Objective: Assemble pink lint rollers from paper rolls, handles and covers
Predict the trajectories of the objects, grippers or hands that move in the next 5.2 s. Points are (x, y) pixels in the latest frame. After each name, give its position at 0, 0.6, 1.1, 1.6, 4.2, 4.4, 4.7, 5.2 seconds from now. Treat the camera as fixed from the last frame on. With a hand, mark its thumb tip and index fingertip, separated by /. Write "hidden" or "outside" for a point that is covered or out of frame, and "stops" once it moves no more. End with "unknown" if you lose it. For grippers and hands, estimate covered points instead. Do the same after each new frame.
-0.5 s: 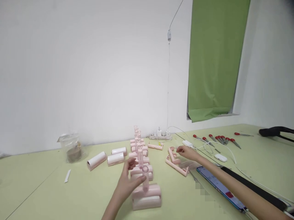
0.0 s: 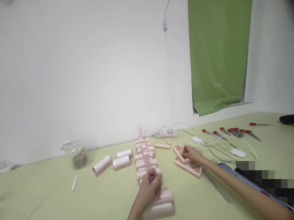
pink lint roller: (158, 204) (160, 211) (159, 211) hidden (155, 194) stops
pink heart-shaped handle cap: (185, 150) (152, 171) (151, 171) (152, 169) (150, 161) stops
white paper roll: (121, 162) (121, 162) (121, 162) hidden (125, 165) (117, 167) (118, 179) (145, 219)
translucent pink roller cover: (122, 166) (122, 166) (122, 166) hidden (127, 169) (118, 173) (117, 189) outside
right hand: (183, 154)/(184, 154) (154, 173)/(149, 172) (150, 174)/(150, 175) (145, 172)/(138, 175) unknown

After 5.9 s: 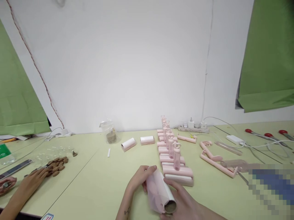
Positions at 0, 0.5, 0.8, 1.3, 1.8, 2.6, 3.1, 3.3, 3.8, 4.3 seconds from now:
white paper roll: (164, 191) (168, 194) (167, 193) (169, 193) (169, 195) (173, 185) (149, 171) (162, 188) (165, 191) (161, 185)
translucent pink roller cover: (155, 194) (149, 186) (149, 186) (151, 184) (144, 159) (149, 168) stops
round pink end caps: hidden (159, 201) (160, 202) (161, 203) (161, 201) (164, 188) (170, 180) (179, 167) (169, 172) (173, 169)
left hand: (156, 166)/(153, 177) (152, 161)/(148, 174) (152, 162)/(149, 173) (152, 160)/(149, 171) (142, 159)/(139, 154) (162, 167)/(162, 159) (146, 158)/(150, 153) (164, 170)/(170, 170) (169, 176)/(169, 168) (161, 168)/(162, 164)
right hand: (165, 179)/(154, 188) (164, 180)/(159, 191) (163, 182)/(159, 192) (165, 180)/(161, 193) (166, 184)/(159, 192) (172, 166)/(163, 176) (170, 175)/(165, 170) (178, 163)/(177, 166) (174, 177)/(164, 167) (174, 176)/(170, 160)

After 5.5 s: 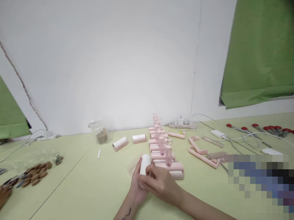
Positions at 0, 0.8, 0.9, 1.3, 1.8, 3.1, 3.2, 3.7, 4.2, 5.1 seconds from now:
white paper roll: (145, 167) (141, 165) (140, 164) (140, 165) (143, 166) (150, 188) (158, 189) (165, 198) (160, 190) (176, 182)
translucent pink roller cover: (133, 169) (133, 169) (133, 169) (133, 169) (133, 169) (133, 169) (133, 169) (133, 169) (133, 169) (145, 198)
round pink end caps: (147, 182) (142, 178) (141, 178) (143, 179) (147, 180) hidden hidden hidden hidden hidden
pink roller frame: (204, 158) (194, 149) (193, 147) (191, 142) (162, 169) (167, 186) (168, 188) (174, 203) (167, 182) (170, 163)
left hand: (145, 158)/(151, 163) (139, 153)/(141, 157) (140, 152)/(142, 157) (138, 153)/(142, 158) (140, 154)/(147, 161) (162, 203)/(155, 178) (166, 204)/(162, 184) (171, 216)/(173, 195) (167, 201)/(170, 183) (140, 201)/(134, 180)
right hand: (143, 181)/(139, 179) (191, 147)/(188, 147) (195, 149)/(193, 150) (193, 143)/(191, 142) (157, 163)/(153, 155) unknown

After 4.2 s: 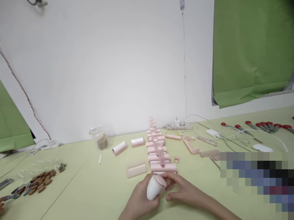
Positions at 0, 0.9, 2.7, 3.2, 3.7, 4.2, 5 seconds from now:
white paper roll: (155, 188) (169, 179) (167, 189) (168, 191) (169, 191) (168, 191) (170, 196)
translucent pink roller cover: (136, 170) (141, 194) (167, 193) (169, 195) (170, 196) (170, 195) (171, 202)
pink roller frame: (162, 180) (163, 162) (165, 180) (166, 181) (168, 182) (166, 182) (168, 187)
translucent pink handle: (209, 154) (209, 154) (205, 153) (165, 169) (159, 172) (156, 171) (163, 178)
left hand: (161, 197)/(164, 181) (138, 200)/(133, 182) (162, 193)/(156, 179) (164, 196)/(156, 180) (165, 197)/(156, 181) (164, 197)/(156, 180) (166, 205)/(156, 191)
right hand: (167, 200)/(160, 183) (171, 169)/(164, 158) (205, 156)/(204, 152) (172, 157)/(172, 157) (164, 165)/(166, 164) (161, 171)/(160, 170) (163, 166)/(164, 168)

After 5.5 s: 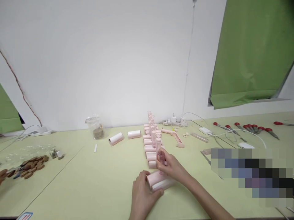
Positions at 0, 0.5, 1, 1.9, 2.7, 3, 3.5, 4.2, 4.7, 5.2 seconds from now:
white paper roll: (162, 185) (159, 183) (159, 193) (162, 176) (165, 175) (165, 175) (164, 175) (165, 172) (168, 178) (159, 187)
translucent pink roller cover: (165, 187) (164, 194) (161, 200) (164, 180) (165, 179) (165, 179) (164, 178) (166, 176) (168, 182) (160, 189)
pink roller frame: (157, 177) (165, 185) (161, 187) (161, 169) (166, 168) (165, 169) (164, 168) (164, 166) (167, 171) (161, 179)
translucent pink handle: (162, 162) (164, 165) (161, 164) (159, 158) (158, 153) (160, 154) (159, 154) (159, 153) (160, 153) (155, 165)
pink heart-shaped handle cap: hidden hidden hidden (174, 138) (160, 142) (161, 144) (159, 143) (158, 141) (159, 143) (153, 156)
left hand: (158, 191)/(150, 177) (170, 195)/(163, 197) (164, 208)/(152, 178) (155, 172)/(146, 152) (167, 149)/(165, 156) (166, 154)/(167, 150) (167, 154)/(165, 155) (153, 144)/(162, 154) (162, 143)/(161, 150) (162, 155)/(156, 164)
right hand: (158, 161)/(159, 160) (159, 162)/(162, 162) (157, 169)/(160, 165) (175, 139)/(167, 134) (158, 146)/(162, 146) (159, 142)/(167, 148) (158, 144)/(158, 148) (157, 145)/(159, 153) (157, 147)/(156, 153) (170, 150)/(165, 144)

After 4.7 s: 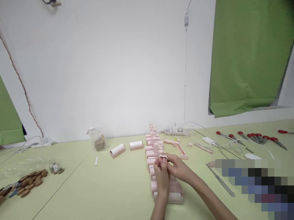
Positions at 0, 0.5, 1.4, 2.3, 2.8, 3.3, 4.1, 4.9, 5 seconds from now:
pink lint roller: (153, 174) (153, 174) (177, 176) (170, 152) stops
pink heart-shaped handle cap: hidden hidden (178, 148) (166, 132) stops
white paper roll: (174, 197) (165, 207) (133, 168) (142, 156) stops
translucent pink roller cover: (175, 201) (167, 210) (134, 171) (142, 160) stops
pink roller frame: (172, 188) (166, 198) (131, 163) (142, 152) stops
translucent pink handle: (164, 168) (160, 182) (127, 154) (140, 142) stops
pink heart-shaped handle cap: (163, 157) (157, 171) (125, 143) (139, 133) stops
white paper roll in pink cover: (118, 150) (118, 150) (118, 150) (118, 150) (119, 148) (104, 179) (118, 175) stops
white paper roll in pink cover: (136, 145) (136, 145) (136, 145) (136, 145) (134, 143) (132, 163) (168, 182) (172, 185) (170, 183)
left hand: (165, 156)/(165, 164) (166, 169)/(160, 179) (130, 169)/(127, 164) (129, 150)/(126, 146) (134, 146)/(132, 141) (125, 171)/(123, 165) (166, 164)/(157, 162) (171, 165)/(163, 173) (168, 164)/(159, 170)
right hand: (161, 161)/(160, 167) (174, 164)/(168, 157) (181, 179)/(178, 173) (170, 168)/(167, 166) unknown

